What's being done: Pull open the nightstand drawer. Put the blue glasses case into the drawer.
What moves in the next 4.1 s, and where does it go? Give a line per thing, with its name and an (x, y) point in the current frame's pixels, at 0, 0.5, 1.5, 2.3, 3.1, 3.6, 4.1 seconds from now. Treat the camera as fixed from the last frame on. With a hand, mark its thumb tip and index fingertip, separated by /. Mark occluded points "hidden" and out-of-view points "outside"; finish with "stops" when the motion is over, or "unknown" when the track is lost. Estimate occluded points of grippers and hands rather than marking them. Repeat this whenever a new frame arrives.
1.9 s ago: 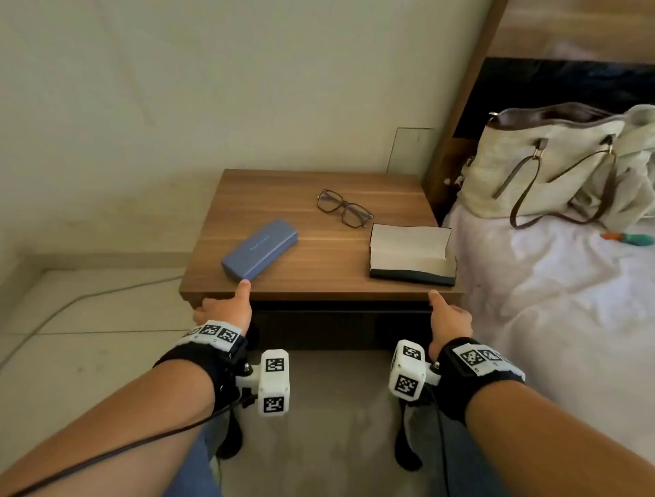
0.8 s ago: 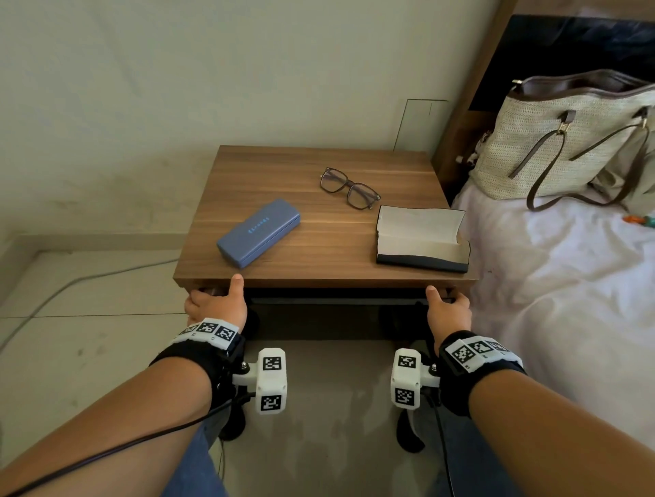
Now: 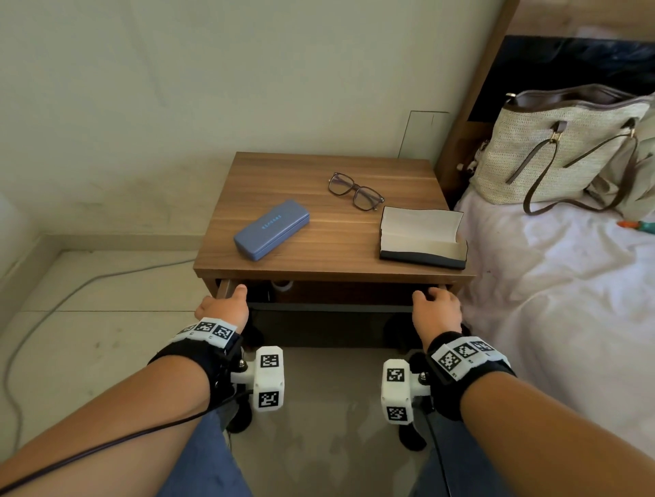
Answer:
wooden drawer with black front: (333, 310) (332, 313) (335, 339) (334, 343) (334, 336) stops
blue glasses case: (272, 229) (272, 229) (272, 229) (272, 229) (276, 224) (274, 228) (310, 248)
left hand: (241, 286)/(210, 304) (267, 285)/(272, 285) (287, 337)/(285, 354) (285, 344)/(281, 357) (275, 247)/(243, 223) (273, 252)/(247, 235) (296, 274)/(281, 241)
right hand: (416, 291)/(428, 289) (381, 306)/(386, 308) (390, 348)/(398, 367) (388, 355)/(398, 373) (349, 252)/(345, 256) (351, 247)/(346, 247) (360, 237)/(359, 243)

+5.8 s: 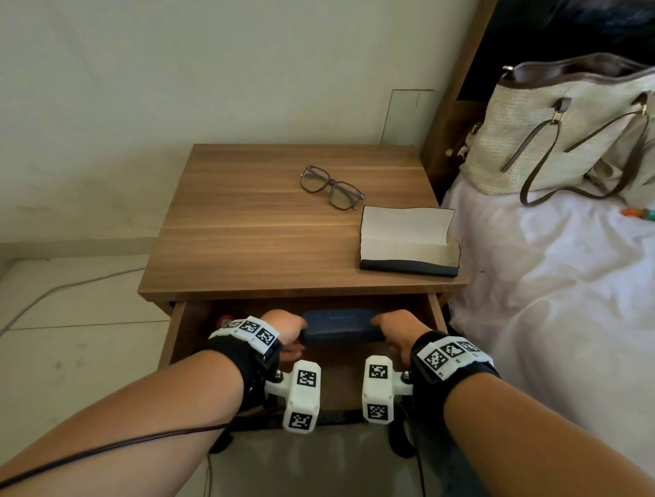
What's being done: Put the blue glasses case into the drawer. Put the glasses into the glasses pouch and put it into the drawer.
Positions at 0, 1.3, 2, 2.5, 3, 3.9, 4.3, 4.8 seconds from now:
blue glasses case: (341, 326) (343, 311) stops
black glasses pouch with grey lining: (408, 241) (408, 241) (408, 241) (408, 241) (407, 238) (348, 225) (292, 202) (260, 180)
left hand: (306, 325)/(302, 328) (313, 312)/(309, 316) (341, 310)/(339, 317) (357, 238)/(355, 240) (355, 248)/(370, 252) (318, 212)/(299, 203) (284, 188)/(253, 198) (264, 181)/(254, 179)
right hand: (381, 320)/(384, 321) (368, 308)/(371, 312) (381, 302)/(375, 308) (449, 245)/(447, 247) (451, 256)/(456, 250) (390, 238)/(394, 214) (329, 219)/(335, 204) (310, 199)/(319, 195)

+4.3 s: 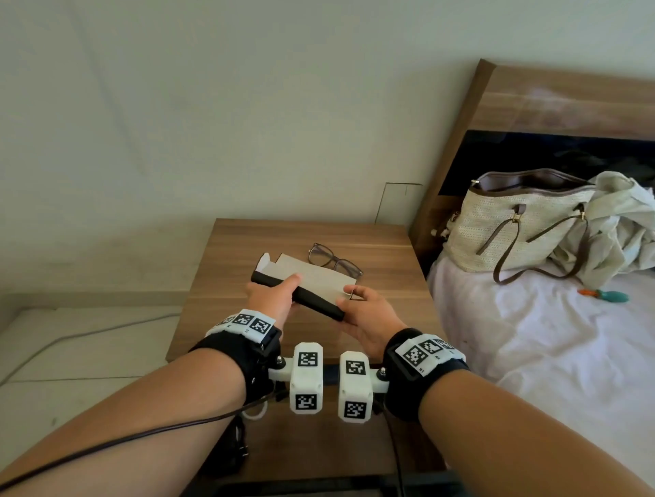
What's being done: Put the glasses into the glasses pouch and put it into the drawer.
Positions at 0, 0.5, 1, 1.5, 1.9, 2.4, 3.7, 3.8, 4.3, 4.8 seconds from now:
dark-framed glasses: (335, 261) (335, 261) (335, 261) (331, 263) (330, 273) (331, 257) (315, 325) (314, 327) (307, 327) (295, 326)
black glasses pouch with grey lining: (305, 286) (279, 265) (271, 266) (275, 267) (274, 271) (286, 279) (313, 324) (313, 325) (313, 329) (304, 327)
left hand: (301, 276)/(272, 279) (283, 268)/(273, 264) (261, 267)/(259, 261) (262, 269)/(263, 261) (262, 273)/(263, 264) (273, 282)/(271, 274) (311, 328)/(318, 317) (311, 329)/(318, 317) (299, 328)/(305, 319) (284, 326)/(292, 316)
right hand: (336, 303)/(341, 289) (321, 286)/(327, 279) (342, 252)/(340, 254) (330, 256)/(333, 261) (334, 269)/(336, 273) (334, 253)/(335, 257) (313, 318)/(315, 325) (311, 318)/(314, 325) (341, 293)/(337, 293) (344, 303)/(338, 325)

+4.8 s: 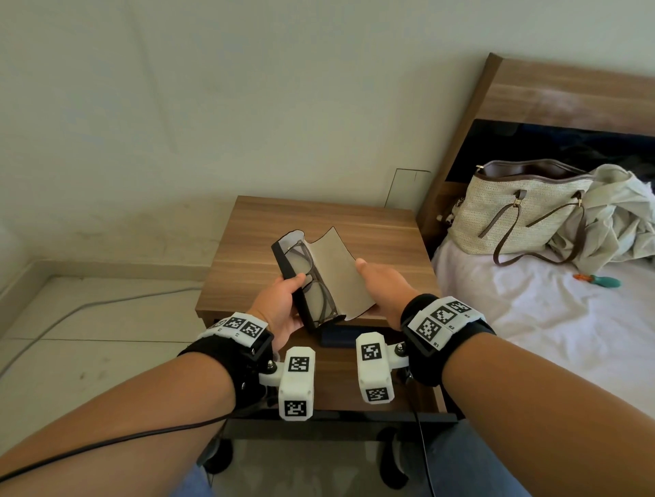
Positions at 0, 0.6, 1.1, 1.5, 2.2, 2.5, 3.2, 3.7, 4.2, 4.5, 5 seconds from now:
black glasses pouch with grey lining: (321, 280) (319, 282) (315, 281) (311, 282) (305, 278) (318, 291) (334, 349) (345, 359) (350, 365) stops
left hand: (304, 277)/(310, 272) (306, 279)/(316, 282) (309, 270)/(326, 285) (315, 283)/(319, 287) (299, 275)/(298, 273) (277, 274)/(277, 276) (296, 328)/(296, 342) (312, 344)/(313, 356) (319, 351)/(321, 360) stops
right hand: (357, 259)/(351, 278) (336, 268)/(332, 256) (311, 301)/(317, 266) (312, 311)/(321, 268) (342, 290)/(342, 281) (353, 295)/(354, 284) (365, 345)/(365, 348) (380, 349)/(382, 352) (383, 355)/(377, 362) (384, 361)/(379, 366) (380, 354)/(378, 365)

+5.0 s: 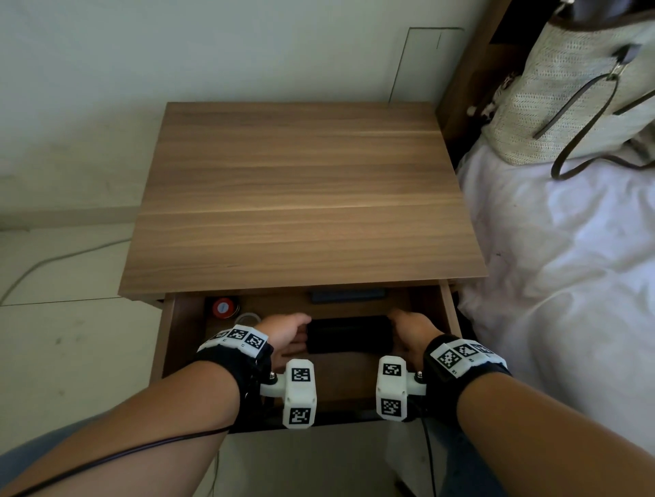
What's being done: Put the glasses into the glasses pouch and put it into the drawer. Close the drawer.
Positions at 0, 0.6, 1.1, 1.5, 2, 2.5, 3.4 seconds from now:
wooden drawer with black front: (323, 365) (323, 365) (323, 365) (323, 365) (313, 360) (312, 343) (311, 306)
black glasses pouch with grey lining: (350, 334) (345, 374) (345, 374) (345, 374) (345, 374) (345, 374) hidden
left hand: (309, 319)/(314, 327) (295, 335)/(303, 352) (286, 400)/(298, 424) (280, 417)/(294, 449) (282, 400)/(298, 420) (286, 364)/(299, 381) (278, 292)/(296, 312)
right hand: (387, 314)/(384, 328) (375, 326)/(363, 337) (365, 392)/(354, 417) (363, 412)/(348, 440) (364, 393)/(349, 416) (356, 358)/(341, 376) (357, 284)/(338, 314)

